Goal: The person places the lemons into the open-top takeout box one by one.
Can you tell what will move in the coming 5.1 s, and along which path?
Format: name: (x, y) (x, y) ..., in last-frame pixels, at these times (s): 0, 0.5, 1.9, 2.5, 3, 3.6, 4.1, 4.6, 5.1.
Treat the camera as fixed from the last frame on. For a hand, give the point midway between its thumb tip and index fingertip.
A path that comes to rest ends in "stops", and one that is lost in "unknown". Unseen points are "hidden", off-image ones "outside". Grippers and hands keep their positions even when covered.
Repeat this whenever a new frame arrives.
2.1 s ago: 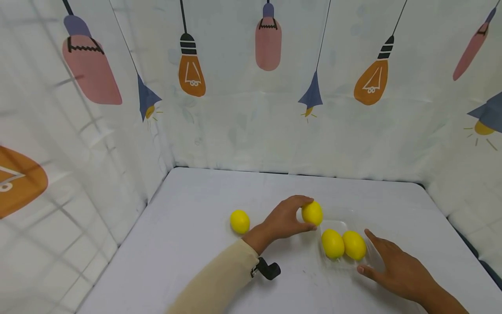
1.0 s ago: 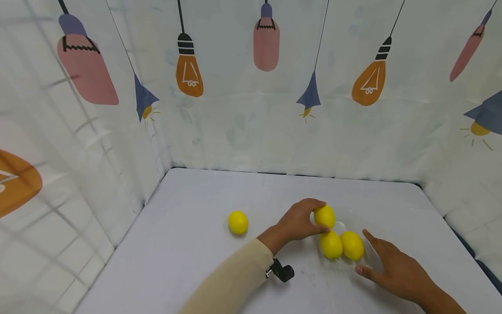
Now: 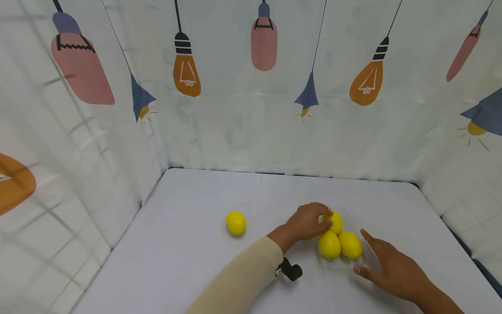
yellow lemon: (236, 223) (236, 223) (236, 223) (236, 223) (236, 223) (237, 223) (241, 224) (255, 222) (264, 226)
left hand: (327, 221) (327, 222) (280, 219) (252, 219) (233, 222) (231, 225) (236, 226) (249, 224) (259, 228)

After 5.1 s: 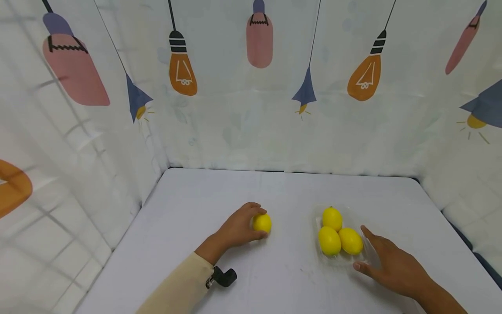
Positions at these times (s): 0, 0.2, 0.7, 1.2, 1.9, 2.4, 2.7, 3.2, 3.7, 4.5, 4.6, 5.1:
yellow lemon: (262, 224) (262, 224) (274, 218) (289, 215) (303, 213) (312, 213) (316, 212) (323, 214) (325, 214) (325, 218) (324, 220) (324, 222)
left hand: (259, 226) (259, 226) (271, 221) (286, 218) (301, 215) (310, 215) (316, 214) (321, 216) (320, 213) (322, 218) (321, 220) (320, 223)

